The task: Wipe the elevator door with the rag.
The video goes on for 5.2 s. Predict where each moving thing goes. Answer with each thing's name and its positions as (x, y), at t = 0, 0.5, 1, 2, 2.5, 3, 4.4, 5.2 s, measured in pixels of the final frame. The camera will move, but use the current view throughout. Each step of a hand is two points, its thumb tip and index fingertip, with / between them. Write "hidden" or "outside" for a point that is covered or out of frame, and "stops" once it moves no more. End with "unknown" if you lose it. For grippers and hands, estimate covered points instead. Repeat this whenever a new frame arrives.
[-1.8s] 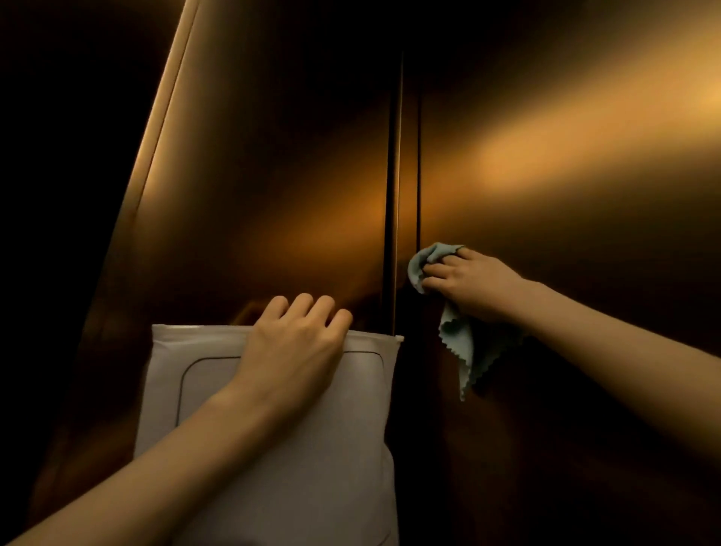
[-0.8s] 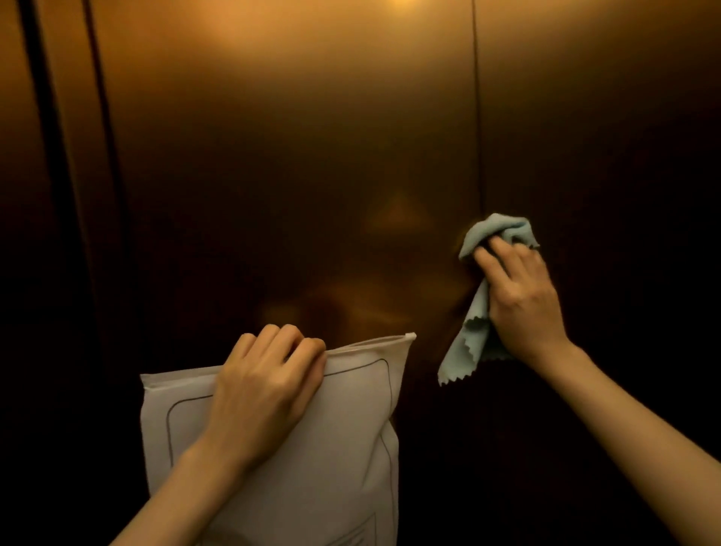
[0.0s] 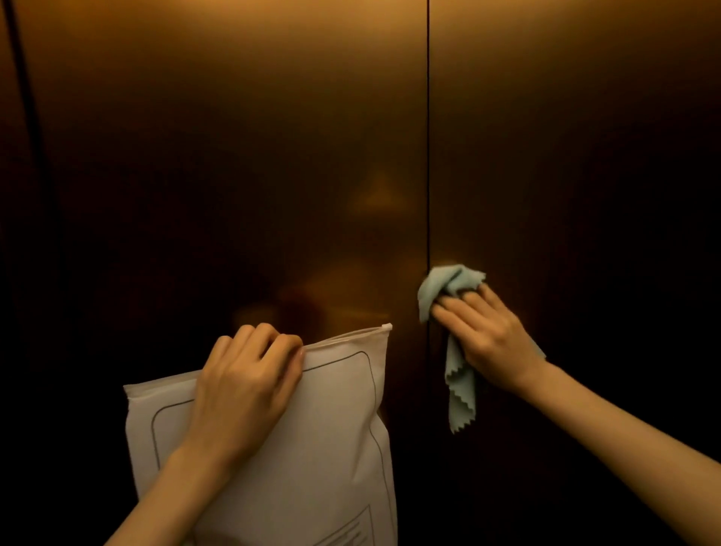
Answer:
light blue rag: (455, 343) (447, 330) (480, 320) (509, 447) (515, 375) (504, 528) (526, 146) outside
white zip bag: (276, 462) (255, 493) (244, 519) outside outside outside (296, 395) (322, 274)
left hand: (298, 351)/(288, 348) (285, 374)/(276, 371) (275, 393)/(263, 390) (302, 431)/(292, 431) (300, 431)/(291, 429) (307, 435)/(296, 436) (312, 269)/(302, 269) (351, 151)/(340, 147)
right hand: (454, 314)/(435, 298) (434, 284)/(424, 257) (454, 269)/(440, 244) (456, 460)/(436, 438) (450, 368)/(429, 350) outside/(428, 521) (467, 138)/(434, 81) outside

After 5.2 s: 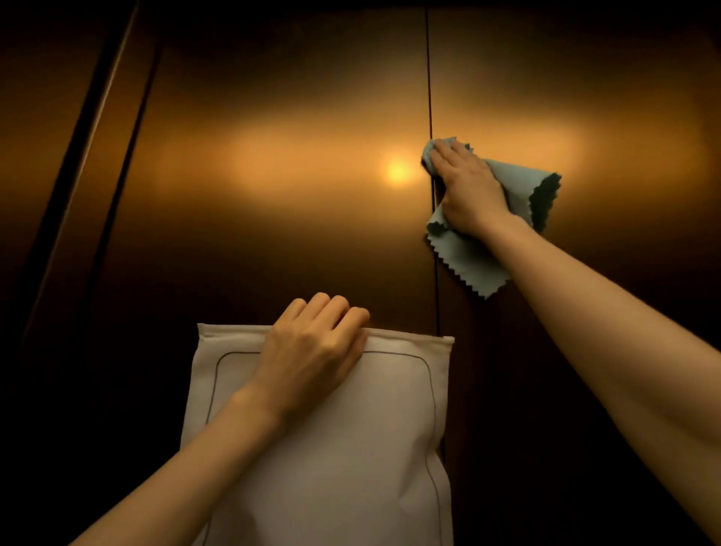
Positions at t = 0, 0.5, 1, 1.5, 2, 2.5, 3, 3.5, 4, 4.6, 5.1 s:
light blue rag: (505, 200) (499, 118) (491, 124) (526, 438) outside outside outside outside outside outside (582, 521)
white zip bag: (321, 456) (343, 346) (327, 363) outside outside outside outside outside outside outside outside
left hand: (364, 324)/(354, 318) (365, 247)/(360, 240) (353, 279)/(344, 284) (330, 527)/(327, 517) outside outside outside outside outside outside outside
right hand: (452, 181)/(434, 136) (446, 115)/(430, 77) (438, 116)/(423, 85) (474, 416)/(435, 361) outside outside outside outside outside outside (494, 512)/(459, 474)

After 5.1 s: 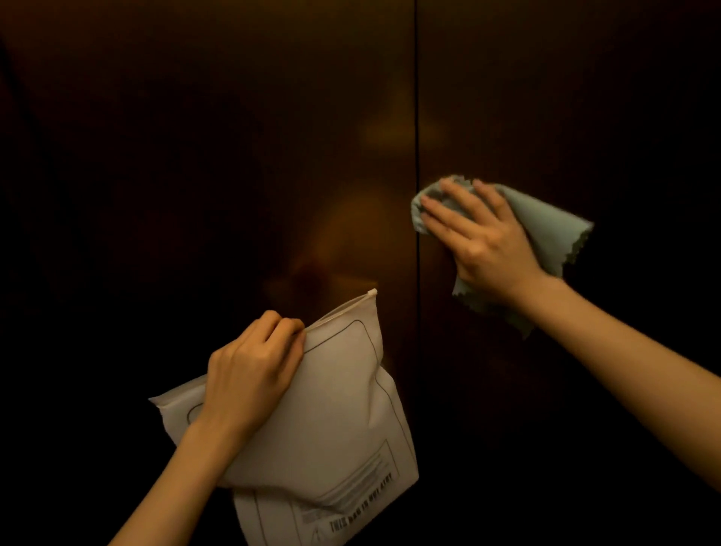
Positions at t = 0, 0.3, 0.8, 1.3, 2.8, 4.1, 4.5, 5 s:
light blue rag: (524, 227) (514, 278) (541, 115) (529, 228) outside outside (712, 444) outside
white zip bag: (299, 428) (301, 414) (303, 391) (300, 419) (600, 376) (564, 398) (549, 413) (552, 404)
left hand: (301, 332)/(294, 332) (300, 319)/(295, 321) (302, 287)/(294, 285) (307, 317)/(304, 314) (645, 292)/(627, 289) (609, 314)/(591, 315) (600, 334)/(581, 336) (593, 320)/(580, 321)
right hand: (453, 232)/(428, 209) (452, 294)/(432, 274) (460, 103)/(431, 57) (459, 221)/(428, 192) outside outside (704, 449)/outside outside

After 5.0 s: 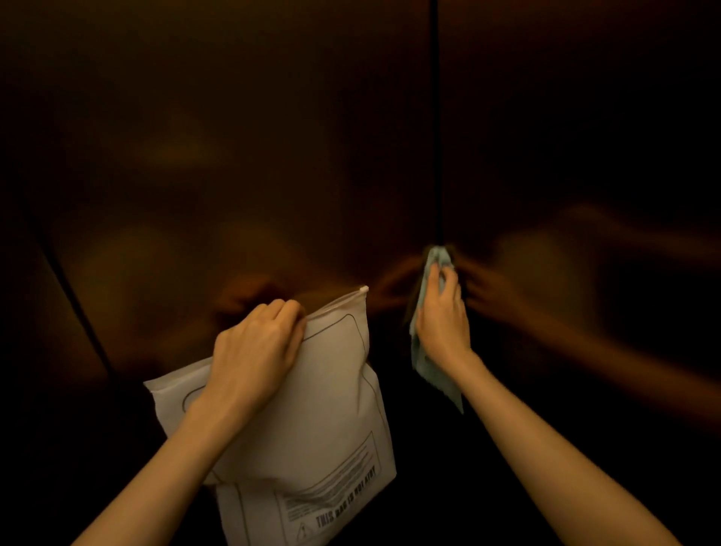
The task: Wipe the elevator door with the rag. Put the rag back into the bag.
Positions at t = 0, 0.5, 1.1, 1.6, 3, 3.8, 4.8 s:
light blue rag: (426, 326) (432, 403) (334, 496) outside hidden hidden hidden
white zip bag: (284, 419) (304, 450) outside outside hidden hidden hidden
left hand: (305, 317)/(298, 321) (294, 378)/(297, 373) (185, 527)/(195, 515) outside unknown
right hand: (423, 306)/(439, 260) (427, 388)/(427, 364) (330, 449)/(305, 460) outside unknown

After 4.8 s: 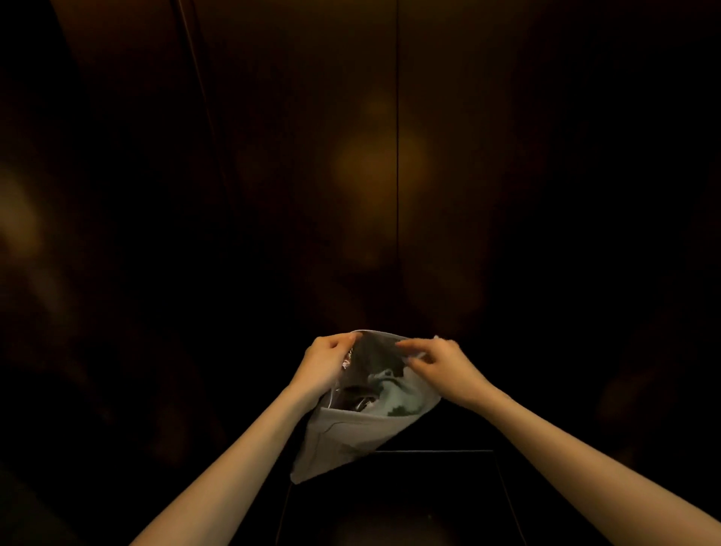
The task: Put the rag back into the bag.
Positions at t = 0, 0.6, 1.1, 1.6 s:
white zip bag: (360, 411) (337, 462) (269, 498) (217, 524)
left hand: (353, 329)/(371, 331) (312, 431)/(320, 411) (194, 514)/(190, 523) outside
right hand: (406, 354)/(394, 340) (400, 381)/(394, 386) (313, 432)/(315, 435) (272, 472)/(268, 473)

